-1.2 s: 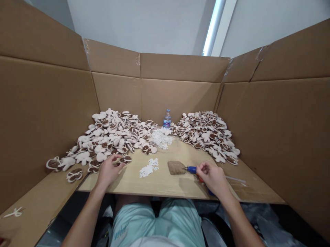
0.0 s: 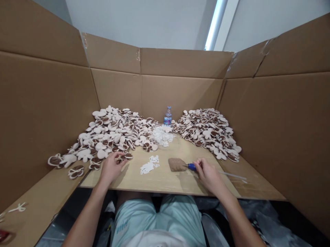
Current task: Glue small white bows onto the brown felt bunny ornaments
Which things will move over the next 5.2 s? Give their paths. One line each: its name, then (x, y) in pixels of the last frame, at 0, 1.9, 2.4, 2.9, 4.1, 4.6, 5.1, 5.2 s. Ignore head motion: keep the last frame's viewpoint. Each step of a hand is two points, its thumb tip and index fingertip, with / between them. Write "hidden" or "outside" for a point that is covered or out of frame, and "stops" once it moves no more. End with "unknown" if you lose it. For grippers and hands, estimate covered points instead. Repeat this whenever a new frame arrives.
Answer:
blue hot glue gun: (195, 167) (195, 167) (195, 167) (202, 170) (184, 164) stops
brown felt bunny ornament: (119, 159) (119, 159) (119, 159) (125, 161) (156, 166) stops
left hand: (127, 159)/(125, 156) (163, 192)/(165, 184) (128, 162)/(127, 154) (130, 163)/(131, 161) (156, 167)/(148, 164) (157, 169)/(149, 171) stops
right hand: (195, 162)/(197, 167) (85, 218)/(83, 219) (165, 175)/(164, 167) (206, 180)/(211, 187) (182, 175)/(185, 170) (181, 176)/(184, 172) stops

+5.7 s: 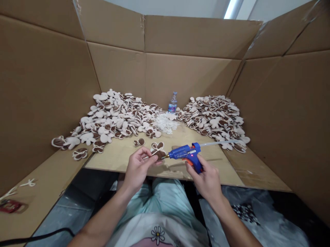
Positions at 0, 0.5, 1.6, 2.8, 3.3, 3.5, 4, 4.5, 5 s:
blue hot glue gun: (188, 153) (189, 153) (209, 155) (206, 160) stops
brown felt bunny ornament: (158, 152) (158, 151) (146, 145) (136, 145) (140, 147) (141, 146) (145, 144) stops
left hand: (159, 156)/(151, 158) (159, 155)/(151, 158) (149, 147)/(141, 149) (140, 147)/(135, 148) (145, 149)/(140, 150) (146, 148)/(143, 149) (150, 151)/(148, 146) (151, 151)/(146, 149) (151, 152)/(146, 154)
right hand: (188, 162)/(189, 160) (189, 162)/(189, 158) (206, 159)/(210, 165) (161, 152)/(157, 153) (159, 149)/(157, 151) (158, 146)/(157, 147) (156, 151)/(156, 151) stops

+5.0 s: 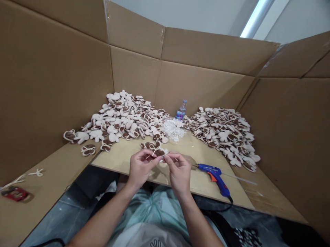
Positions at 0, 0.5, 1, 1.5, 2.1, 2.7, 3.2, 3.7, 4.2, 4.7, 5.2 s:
brown felt bunny ornament: (158, 151) (159, 152) (162, 157) (165, 160) (166, 162) (167, 170) (168, 168) (167, 165) (182, 176) hidden hidden
small white bow: (163, 157) (166, 158) (167, 161) (168, 165) (170, 166) (170, 169) (170, 172) (170, 170) (186, 179) hidden hidden
left hand: (161, 157)/(155, 158) (162, 158)/(156, 159) (167, 164)/(158, 163) (167, 160)/(167, 161) (167, 162)/(168, 162) (173, 182)/(165, 173) (170, 168)/(168, 169) (168, 163)/(167, 168) (159, 155)/(156, 159) (155, 155)/(155, 156) (152, 153)/(151, 154)
right hand: (165, 156)/(166, 157) (171, 155)/(171, 154) (168, 162)/(165, 162) (167, 167)/(171, 164) (172, 164)/(173, 166) (170, 170)/(167, 164) (187, 156)/(185, 154) (186, 158)/(179, 151) (183, 164)/(181, 164) (209, 153)/(207, 157) (211, 160)/(206, 163)

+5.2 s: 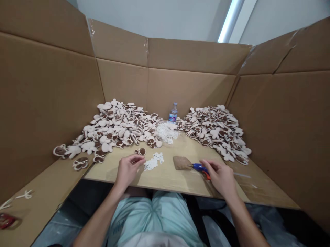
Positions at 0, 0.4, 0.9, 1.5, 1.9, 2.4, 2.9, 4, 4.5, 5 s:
left hand: (146, 159)/(145, 160) (138, 152)/(139, 154) (140, 154)/(138, 157) (147, 158)/(148, 160) (142, 211)/(146, 190) (142, 208)/(142, 195) (149, 196)/(142, 195) (160, 202)/(157, 196) (126, 167)/(133, 164) (139, 163)/(145, 165)
right hand: (202, 160)/(200, 163) (202, 162)/(200, 165) (200, 161)/(202, 170) (182, 168)/(182, 165) (150, 211)/(153, 198) (151, 217)/(146, 219) (152, 215)/(145, 215) (77, 203)/(78, 209) (129, 176)/(123, 178) (154, 177)/(153, 178)

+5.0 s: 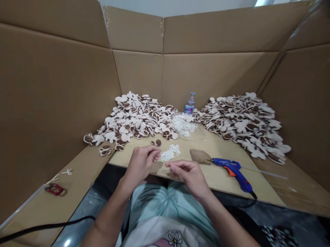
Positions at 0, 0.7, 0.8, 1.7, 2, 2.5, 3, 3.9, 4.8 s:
blue hot glue gun: (231, 167) (231, 165) (231, 165) (236, 150) (218, 152) (210, 155) (210, 156) (211, 156) (214, 155)
brown felt bunny ornament: (157, 143) (157, 141) (157, 142) (177, 153) stops
left hand: (156, 152)/(162, 155) (161, 145)/(159, 140) (161, 145)/(159, 141) (180, 155)/(172, 151) (182, 157)/(175, 152) stops
right hand: (172, 167)/(171, 168) (230, 175)/(238, 180) (231, 175)/(237, 179) (233, 161)/(231, 155) (217, 163)/(216, 160) (210, 167)/(210, 163) (210, 167)/(209, 163) (212, 166)/(211, 162) (216, 165)/(214, 159)

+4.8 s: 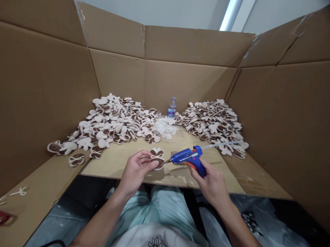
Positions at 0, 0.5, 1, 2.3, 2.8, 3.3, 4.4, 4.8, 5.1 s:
blue hot glue gun: (190, 156) (205, 159) (203, 163) (205, 165) stops
brown felt bunny ornament: (157, 159) (145, 150) (141, 150) (144, 155) (152, 158) (159, 161) (166, 165) (167, 168) (167, 170)
small white bow: hidden hidden hidden hidden (169, 173) (176, 166) (175, 177) stops
left hand: (159, 162)/(153, 158) (148, 152)/(141, 150) (144, 150)/(138, 148) (147, 154)/(142, 152) (155, 159)/(150, 156) (160, 161)/(154, 158) (170, 175)/(161, 166) (171, 177)/(161, 169) (171, 179)/(160, 172)
right hand: (192, 166)/(190, 161) (202, 163)/(206, 172) (200, 166)/(203, 168) (151, 186)/(147, 183) (171, 174)/(171, 175) (177, 167)/(177, 165) (181, 180)/(174, 179) stops

